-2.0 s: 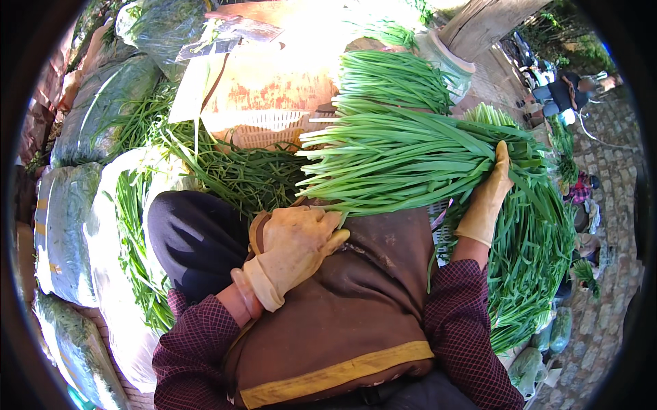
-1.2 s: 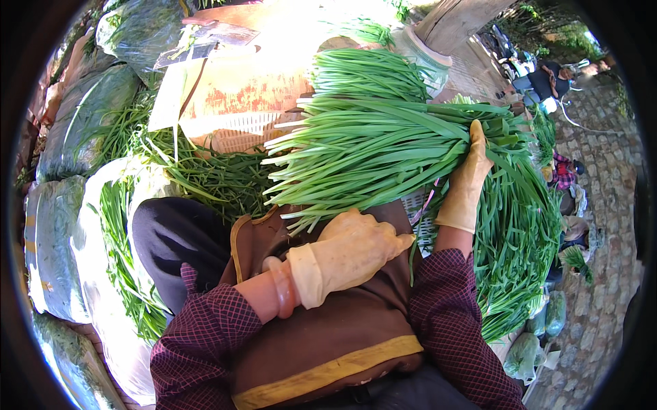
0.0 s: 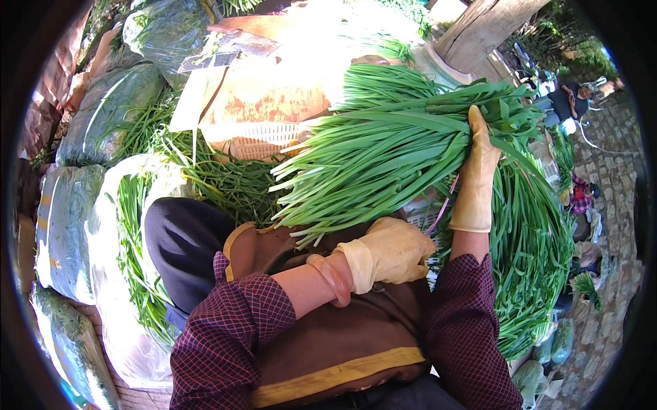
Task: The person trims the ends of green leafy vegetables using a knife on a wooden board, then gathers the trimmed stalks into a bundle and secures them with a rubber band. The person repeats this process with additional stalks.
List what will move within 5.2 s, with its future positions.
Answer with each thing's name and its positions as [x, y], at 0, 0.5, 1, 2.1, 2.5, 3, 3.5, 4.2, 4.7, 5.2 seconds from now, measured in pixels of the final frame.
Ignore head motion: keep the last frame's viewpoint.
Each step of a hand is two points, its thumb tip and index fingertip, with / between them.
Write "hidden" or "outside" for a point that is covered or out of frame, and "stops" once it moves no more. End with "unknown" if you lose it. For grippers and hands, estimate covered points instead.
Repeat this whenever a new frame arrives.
bunch of green garlic chives: [395, 159] [400, 141] [393, 143] [394, 148] [397, 149] [414, 177] [408, 178] [403, 184] [417, 176] [462, 148]
left hand: [421, 272]/[416, 259] [423, 199]/[407, 174] [427, 308]/[428, 299] [362, 253]/[358, 242] [184, 187]/[175, 151] [325, 241]/[324, 217] [318, 213]/[318, 196] [319, 170]/[325, 171] [287, 152]/[263, 123] [492, 203]/[500, 42]
right hand: [472, 107]/[476, 99] [452, 85]/[460, 74] [446, 102]/[451, 96] [455, 110]/[466, 105] [468, 120]/[472, 111] [477, 168]/[488, 158] [472, 172]/[480, 159] [489, 175]/[483, 162] [501, 156]/[493, 140] [539, 134]/[507, 87]

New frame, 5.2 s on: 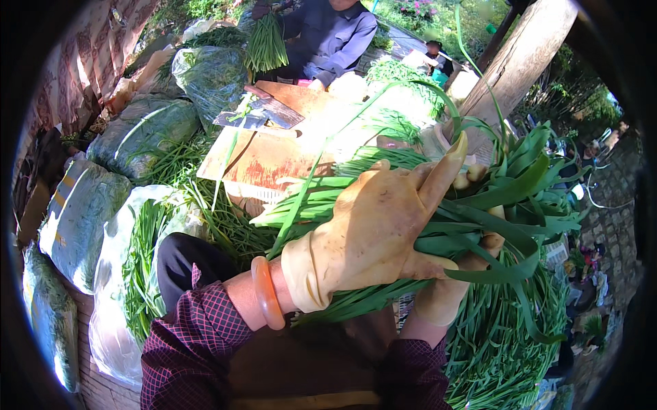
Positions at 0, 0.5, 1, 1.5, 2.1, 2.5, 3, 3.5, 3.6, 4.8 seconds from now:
bunch of green garlic chives: [426, 231] [406, 225] [414, 254] [416, 252] [381, 252] [398, 267] [391, 276] stops
left hand: [443, 277]/[452, 137] [431, 227]/[421, 179] [409, 275]/[416, 231] [412, 222]/[417, 184] [450, 265]/[455, 230] [342, 335]/[364, 308] [262, 220]/[268, 218] [276, 240]/[275, 251] [280, 250]/[278, 260] [242, 238]/[243, 236]
right hand: [499, 213]/[474, 173] [454, 232]/[452, 199] [462, 234]/[463, 206] [459, 237]/[465, 197] [470, 239]/[462, 212] [486, 240]/[475, 232] [484, 245]/[481, 225] [485, 243]/[472, 230] [485, 243]/[475, 226] [491, 245]/[486, 219]

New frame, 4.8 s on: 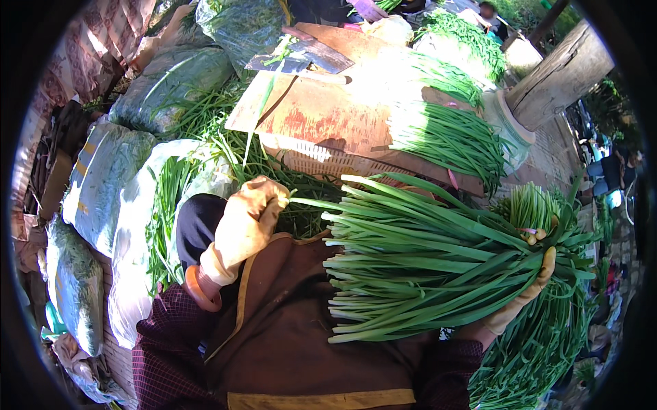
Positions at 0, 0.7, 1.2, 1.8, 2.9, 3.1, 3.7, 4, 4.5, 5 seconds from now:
bunch of green garlic chives: [441, 258] [436, 247] [435, 243] [434, 243] [435, 243] [435, 241] [433, 242] [433, 246] [471, 245] [473, 249]
single green chive leaf: hidden hidden hidden hidden hidden hidden [314, 224] [231, 196] hidden hidden
left hand: [275, 205]/[277, 203] [326, 232]/[329, 235] [318, 224]/[316, 228] [258, 200]/[261, 186] [202, 168]/[223, 173] [336, 281]/[335, 260] [272, 227]/[278, 232] [183, 161]/[186, 147] [523, 233]/[515, 218] [512, 255]/[530, 238]
right hand: [552, 253]/[552, 220] [535, 246]/[527, 222] [533, 237]/[516, 224] [533, 239]/[516, 225] [535, 245]/[521, 227] [535, 242]/[519, 226] [535, 246]/[522, 232] [537, 244]/[525, 226] [544, 232]/[533, 216] [546, 226]/[534, 208]

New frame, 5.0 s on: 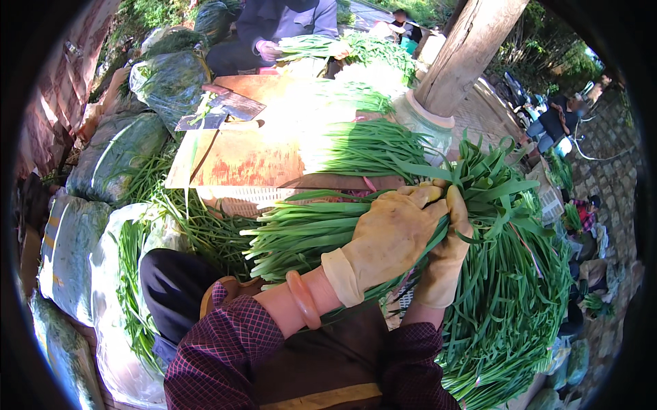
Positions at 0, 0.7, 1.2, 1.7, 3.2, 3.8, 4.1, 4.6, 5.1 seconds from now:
bunch of green garlic chives: [385, 234] [264, 49] [233, 161] [379, 219] [372, 230] [373, 226] [366, 232] stops
left hand: [425, 226]/[439, 204] [274, 86]/[220, 21] [171, 249]/[168, 198] [305, 131]/[319, 103] [281, 210]/[280, 200] [294, 279]/[292, 273] [156, 228]/[167, 243] [278, 240]/[285, 218] [204, 240]/[204, 236]
right hand: [451, 188]/[436, 178] [275, 35]/[287, 24] [247, 121]/[253, 82] [463, 181]/[458, 178] [465, 191]/[451, 177] [462, 192]/[455, 168] [463, 194]/[457, 171] [463, 197]/[454, 174] [466, 200]/[458, 175]

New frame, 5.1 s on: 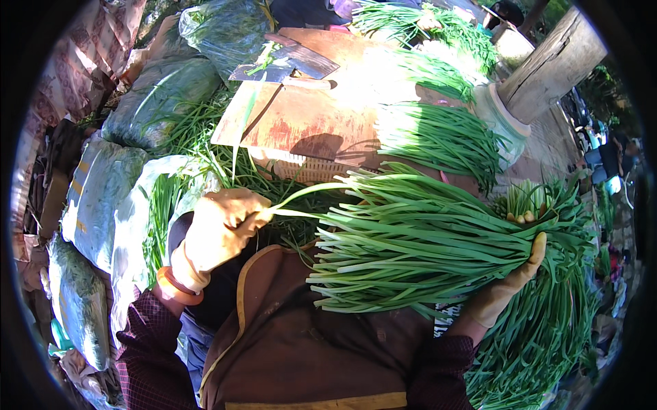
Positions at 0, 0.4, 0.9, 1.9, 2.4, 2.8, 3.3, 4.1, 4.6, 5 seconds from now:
bunch of green garlic chives: [436, 239] [437, 241] [438, 242] [456, 263] [464, 257] [462, 258] [462, 260] [448, 252] [431, 248] [431, 246]
left hand: [251, 217]/[252, 213] [262, 181]/[253, 155] [339, 208]/[348, 193] [364, 269]/[373, 237] [380, 259]/[388, 241] [393, 249]/[395, 229] [408, 220]/[407, 225] [351, 162]/[368, 175] [273, 212]/[278, 181] [350, 211]/[351, 192]
right hand: [543, 238]/[541, 206] [544, 239]/[541, 205] [545, 240]/[543, 207] [561, 261]/[554, 222] [555, 254]/[554, 210] [553, 255]/[555, 207] [552, 254]/[538, 229] [546, 248]/[534, 222] [528, 235]/[514, 226] [530, 236]/[514, 224]

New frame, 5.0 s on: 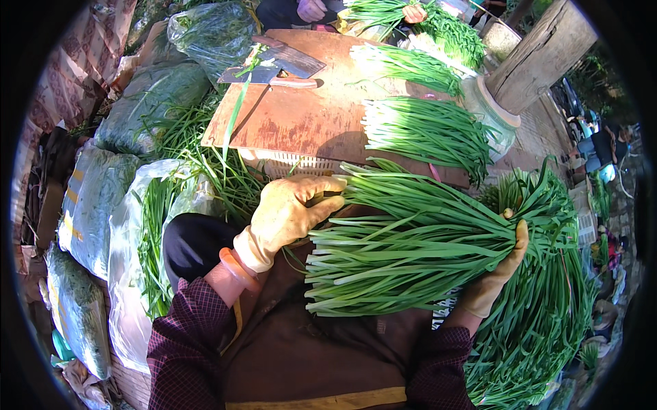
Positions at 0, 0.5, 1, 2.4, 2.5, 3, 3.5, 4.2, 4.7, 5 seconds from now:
left hand: [338, 205]/[338, 186] [360, 206]/[360, 200] [241, 175]/[251, 174] [328, 199]/[320, 202] [355, 210]/[341, 206] [276, 149]/[279, 148] [342, 189]/[346, 171] [342, 217]/[341, 210] [382, 229]/[378, 224] [291, 172]/[288, 172]

